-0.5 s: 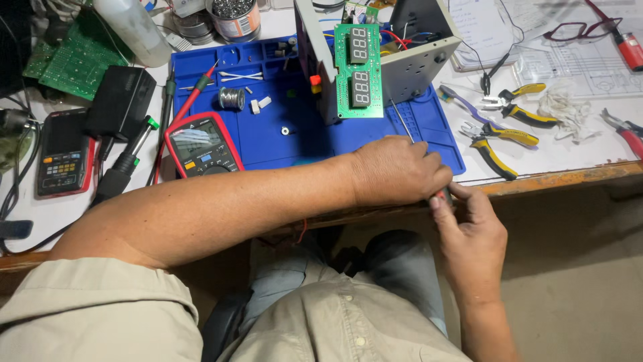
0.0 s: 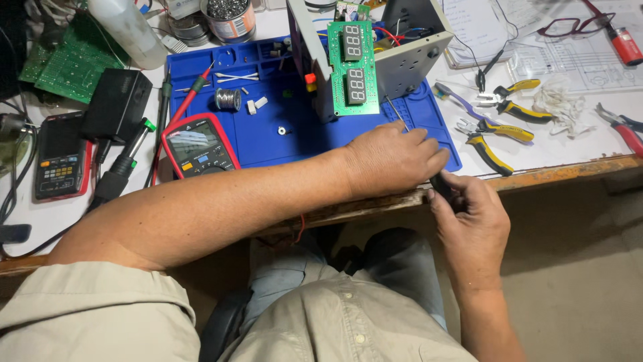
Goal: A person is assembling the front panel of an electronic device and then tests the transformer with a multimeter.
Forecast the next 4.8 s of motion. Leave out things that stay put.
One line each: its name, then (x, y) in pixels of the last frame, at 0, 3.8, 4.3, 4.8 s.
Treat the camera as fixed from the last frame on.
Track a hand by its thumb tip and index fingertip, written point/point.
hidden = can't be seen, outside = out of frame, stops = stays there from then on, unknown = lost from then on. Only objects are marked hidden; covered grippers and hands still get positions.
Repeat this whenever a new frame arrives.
screwdriver with black and orange handle: (427, 169) (428, 137) (424, 140) (422, 142)
right hand: (431, 198)/(447, 181) (433, 154)/(434, 146) (424, 150)/(434, 145) (418, 153)/(428, 142)

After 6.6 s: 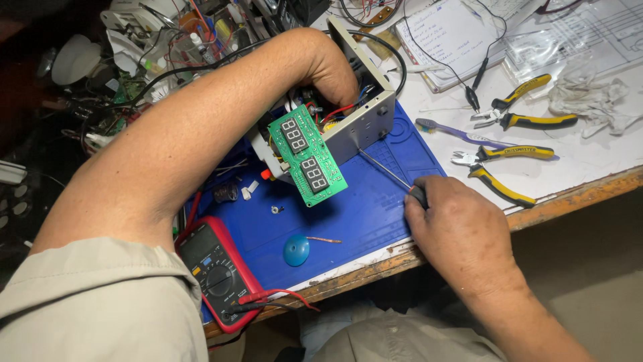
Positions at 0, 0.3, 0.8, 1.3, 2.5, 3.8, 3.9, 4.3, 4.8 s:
screwdriver with black and orange handle: (409, 189) (407, 192) (399, 202) (420, 228) (456, 223) (386, 135) (387, 128) (435, 233) (431, 231)
grey metal electronic device with display board: (330, 113) (336, 113) (328, 125) (343, 159) (305, 123) (344, 154) (347, 147) (357, 143) (358, 138)
left hand: (350, 127)/(332, 137) (351, 128)/(333, 142) (350, 149)/(324, 155) (357, 152)/(338, 158) (341, 158)/(324, 157) (312, 173)/(310, 168) (324, 150)/(329, 143) (347, 168)/(360, 162) (354, 162)/(363, 157)
right hand: (411, 204)/(424, 197) (413, 206)/(411, 189) (407, 221)/(407, 202) (422, 250)/(424, 229) (463, 240)/(453, 226) (397, 160)/(370, 135) (399, 162)/(378, 126) (446, 258)/(445, 233) (443, 242)/(430, 233)

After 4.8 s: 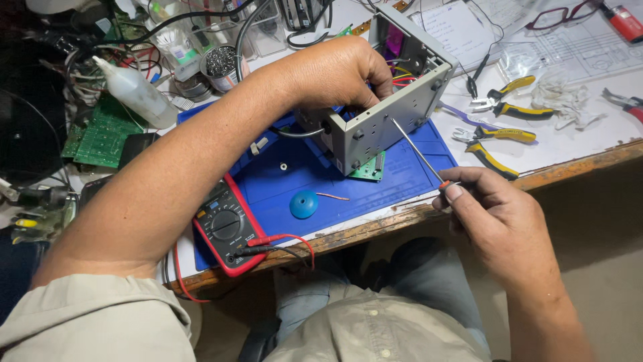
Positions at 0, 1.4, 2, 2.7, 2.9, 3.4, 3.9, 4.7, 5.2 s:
screwdriver with black and orange handle: (443, 184) (444, 160) (455, 177) (454, 177) (456, 179) (463, 174) (451, 182) (460, 175) (455, 177)
right hand: (454, 192)/(441, 188) (459, 191)/(451, 165) (447, 189)/(468, 178) (460, 179)/(448, 194) (451, 189)/(474, 205) (515, 191)/(480, 161) (478, 194)/(451, 200) (457, 191)/(478, 192) (455, 186)/(461, 190)

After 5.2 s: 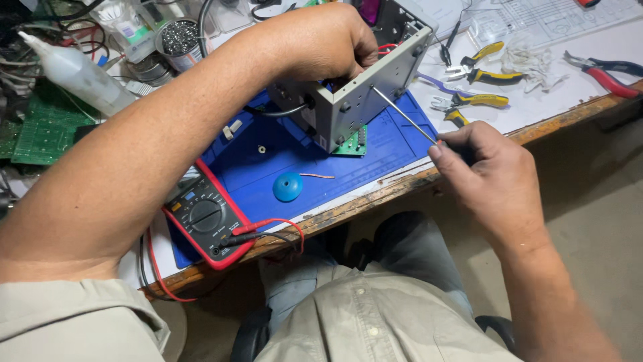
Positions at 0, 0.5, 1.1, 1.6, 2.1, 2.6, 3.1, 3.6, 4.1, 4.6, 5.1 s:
screwdriver with black and orange handle: (437, 145) (422, 161) (486, 198) (450, 12) (453, 51) (477, 22) (466, 21) (465, 8) outside (439, 103) (413, 163)
grey metal electronic device with display board: (364, 75) (346, 58) (346, 58) (356, 63) (355, 63) (365, 71) (354, 69) (356, 69) (322, 75) (329, 87) (334, 98)
yellow and black pliers: (479, 68) (504, 61) (519, 29) (476, 14) outside (422, 68) (434, 59) (435, 73) (410, 11) (348, 42) (357, 33)
left hand: (360, 90)/(363, 90) (484, 91)/(464, 87) (513, 64)/(505, 53) outside (394, 46)/(439, 4) (426, 111)/(442, 95) (441, 98)/(452, 81) (435, 101)/(462, 4) (423, 35)/(437, 1) outside/(371, 17) (367, 2)/(366, 18)
right hand: (437, 154)/(443, 158) (425, 178)/(427, 167) (486, 214)/(482, 210) (443, 27)/(433, 39) (430, 75)/(428, 57) (445, 89)/(440, 80) (439, 77)/(435, 80) (438, 79)/(426, 60) (408, 65)/(417, 82) (445, 115)/(439, 108) (423, 177)/(412, 168)

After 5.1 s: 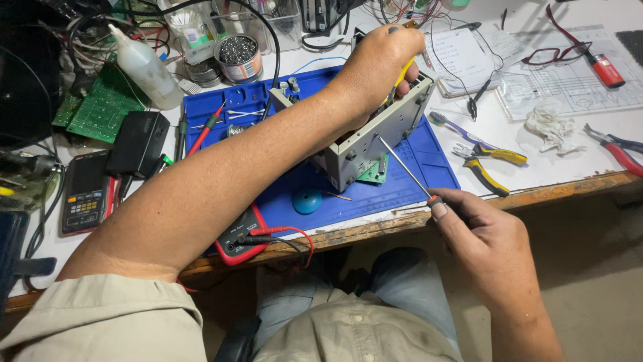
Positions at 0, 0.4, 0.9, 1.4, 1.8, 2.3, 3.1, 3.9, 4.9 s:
screwdriver with black and orange handle: (431, 198) (436, 203) (446, 185) (449, 182) (452, 180) (450, 183) (448, 188) (438, 183) (451, 176)
left hand: (416, 51)/(412, 63) (419, 49)/(413, 68) (419, 39)/(417, 54) (422, 39)/(413, 61) (417, 44)/(413, 57) (415, 47)/(409, 60) (410, 47)/(409, 59) (405, 49)/(408, 62) (404, 42)/(404, 55)
right hand: (439, 212)/(429, 202) (450, 207)/(427, 204) (445, 194)/(446, 189) (443, 197)/(467, 178) (539, 194)/(494, 184) (476, 222)/(493, 199) (478, 193)/(456, 192) (441, 189)/(436, 211) (521, 175)/(499, 173)

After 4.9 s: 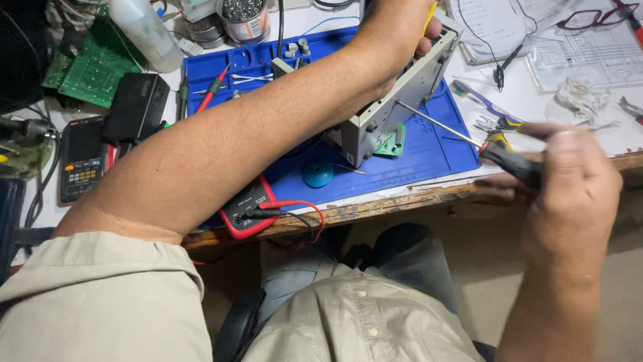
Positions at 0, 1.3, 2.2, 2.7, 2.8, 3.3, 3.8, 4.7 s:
screwdriver with black and orange handle: (481, 148) (475, 156) (475, 153) (466, 140) (468, 135) (448, 142) (463, 145) (488, 152)
right hand: (566, 148)/(537, 145) (487, 175)/(504, 179) (490, 165)/(483, 165) (481, 161)/(503, 181) (476, 152)/(502, 172) (460, 170)/(460, 167) unknown

